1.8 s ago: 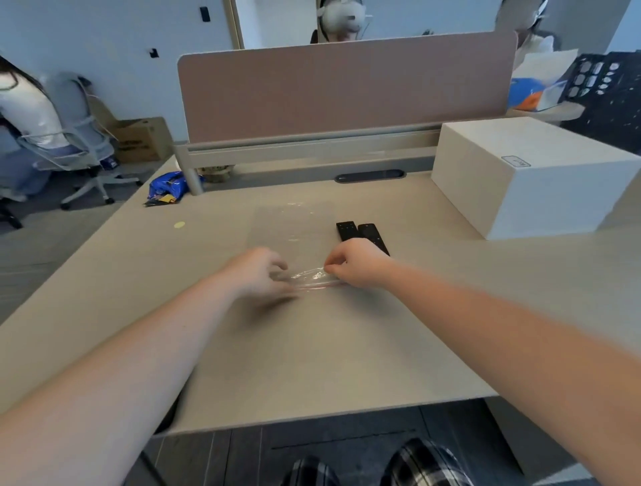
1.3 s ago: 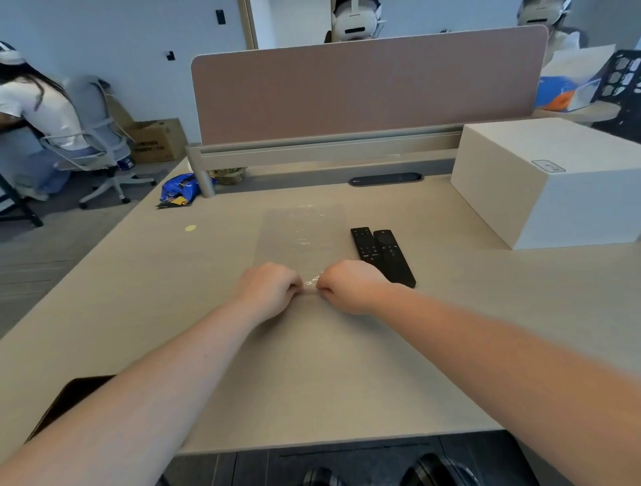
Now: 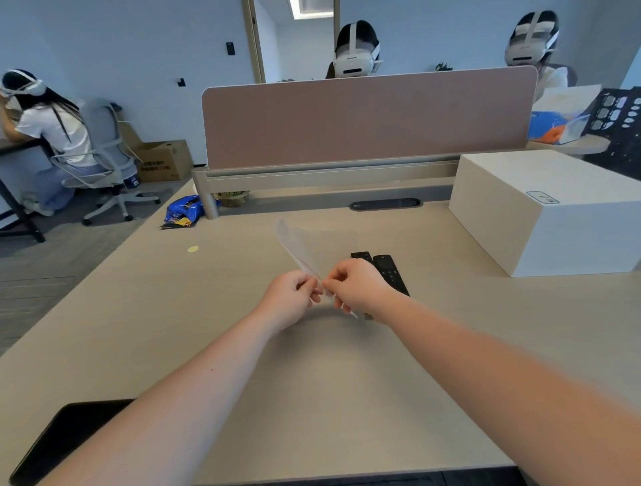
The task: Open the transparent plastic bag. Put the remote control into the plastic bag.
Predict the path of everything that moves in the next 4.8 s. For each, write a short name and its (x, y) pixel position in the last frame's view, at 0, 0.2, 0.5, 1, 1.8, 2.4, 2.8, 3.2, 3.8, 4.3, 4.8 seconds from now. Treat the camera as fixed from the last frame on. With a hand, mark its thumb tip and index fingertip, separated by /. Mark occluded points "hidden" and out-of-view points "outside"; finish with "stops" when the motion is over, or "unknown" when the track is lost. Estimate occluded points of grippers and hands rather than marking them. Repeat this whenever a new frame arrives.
transparent zip bag: (316, 259) (317, 258) (312, 261) (324, 270) (322, 272) (323, 271) (325, 266) (322, 269) (332, 267) (329, 263) (329, 269)
black remote with square end: (362, 257) (362, 257) (362, 257) (362, 257) (366, 279) (385, 230) (336, 281) (348, 308) (312, 272) (305, 265) (303, 267)
left hand: (313, 279)/(322, 292) (316, 283)/(326, 295) (311, 285)/(320, 296) (304, 317)/(302, 334) (293, 277)/(285, 293) (302, 279)/(299, 282) (293, 271)/(293, 280) (302, 269)/(302, 275) (319, 284)/(321, 287) (314, 286)/(317, 293) (315, 286)/(318, 293)
right hand: (326, 280)/(326, 289) (326, 282)/(322, 291) (326, 280)/(321, 285) (366, 234)/(364, 241) (365, 293)/(375, 291) (386, 250)/(394, 243) (363, 294)/(354, 287) (357, 314)/(365, 323) (315, 302)/(319, 298) (317, 288)/(318, 287) (376, 263)/(374, 266)

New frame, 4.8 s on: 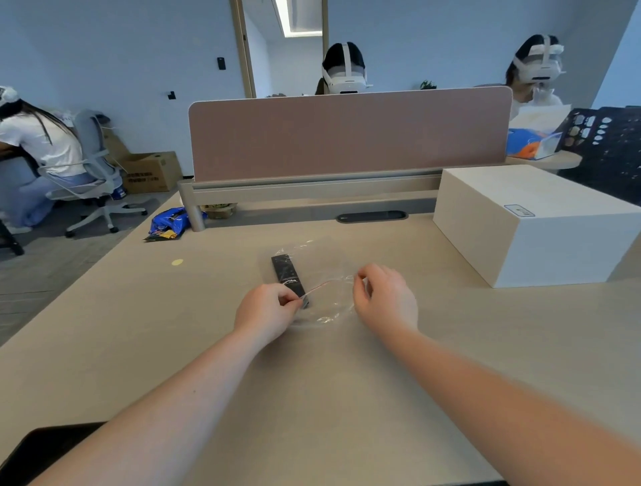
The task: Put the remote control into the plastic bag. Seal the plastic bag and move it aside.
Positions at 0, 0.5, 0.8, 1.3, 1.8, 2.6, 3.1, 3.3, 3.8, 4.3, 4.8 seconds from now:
black remote with rounded ends: (368, 287) (390, 295) (373, 277) (377, 332) (312, 289) (306, 280) stops
left hand: (300, 299)/(303, 306) (299, 301)/(305, 304) (302, 298)/(305, 297) (303, 295)/(309, 297) (300, 295)/(304, 294) (312, 330)/(302, 302) (275, 329)/(268, 338) (254, 337)/(255, 343) (273, 330)/(268, 335) (278, 325)/(272, 334) (280, 327)/(273, 337)
right hand: (360, 276)/(359, 278) (392, 308)/(395, 306) (369, 296)/(368, 275) (382, 340)/(380, 334) (329, 307)/(326, 305) (338, 296)/(330, 298) (380, 306)/(359, 293) (395, 307)/(381, 303) (325, 341)/(322, 329) (310, 341)/(316, 340) (313, 347)/(315, 344)

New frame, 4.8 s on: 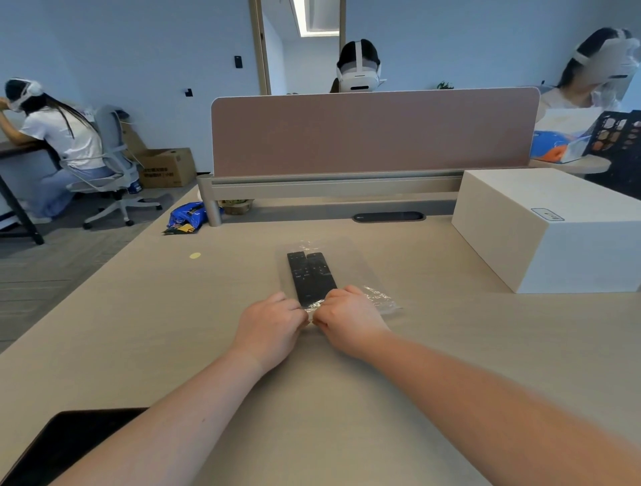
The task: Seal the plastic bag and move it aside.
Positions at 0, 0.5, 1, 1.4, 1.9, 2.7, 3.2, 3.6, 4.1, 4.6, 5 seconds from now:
transparent zip bag: (332, 278) (333, 278) (332, 278) (333, 281) (340, 283) (343, 285) (341, 291) (343, 293) (382, 279) (418, 256) (424, 253)
black remote with square end: (301, 279) (301, 279) (301, 279) (301, 279) (301, 279) (301, 279) (301, 279) (301, 279) (352, 260) (392, 242) (399, 238)
black remote with rounded ends: (322, 277) (322, 277) (322, 277) (322, 277) (322, 277) (322, 277) (322, 277) (322, 277) (369, 259) (409, 243) (416, 239)
left hand: (298, 323)/(291, 333) (296, 325)/(288, 336) (287, 343)/(287, 340) (287, 344)/(289, 342) (294, 348)/(293, 345) (320, 329)/(307, 329) (276, 289)/(268, 300) (284, 284)/(279, 290) (315, 270)/(311, 274) (328, 264)/(325, 273) (329, 264)/(327, 272)
right hand: (330, 345)/(332, 342) (328, 345)/(329, 342) (358, 343)/(346, 339) (412, 341)/(395, 335) (422, 322)/(409, 316) (432, 322)/(417, 317) (388, 283)/(388, 277) (360, 268)/(378, 265) (408, 251)/(409, 255) (454, 237)/(452, 241) (457, 232)/(462, 227)

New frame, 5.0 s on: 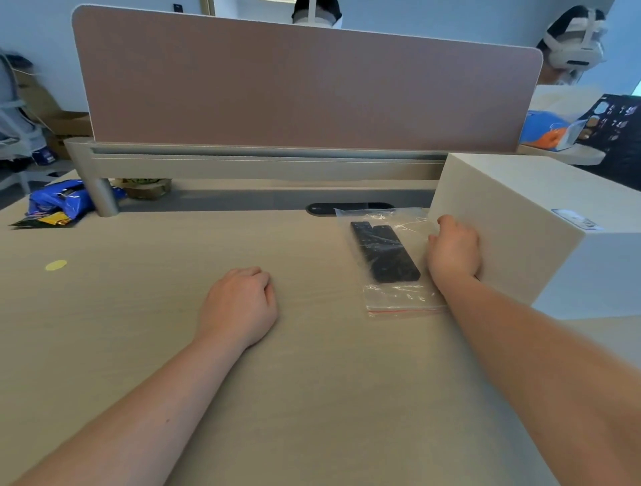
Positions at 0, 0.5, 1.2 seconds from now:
black remote with square end: (372, 252) (375, 253) (384, 262)
black remote with rounded ends: (397, 253) (399, 254) (409, 263)
left hand: (267, 281)/(265, 290) (266, 282)/(264, 292) (276, 298)/(273, 308)
right hand: (439, 233)/(445, 227) (414, 246)/(410, 263) (411, 252)/(411, 265)

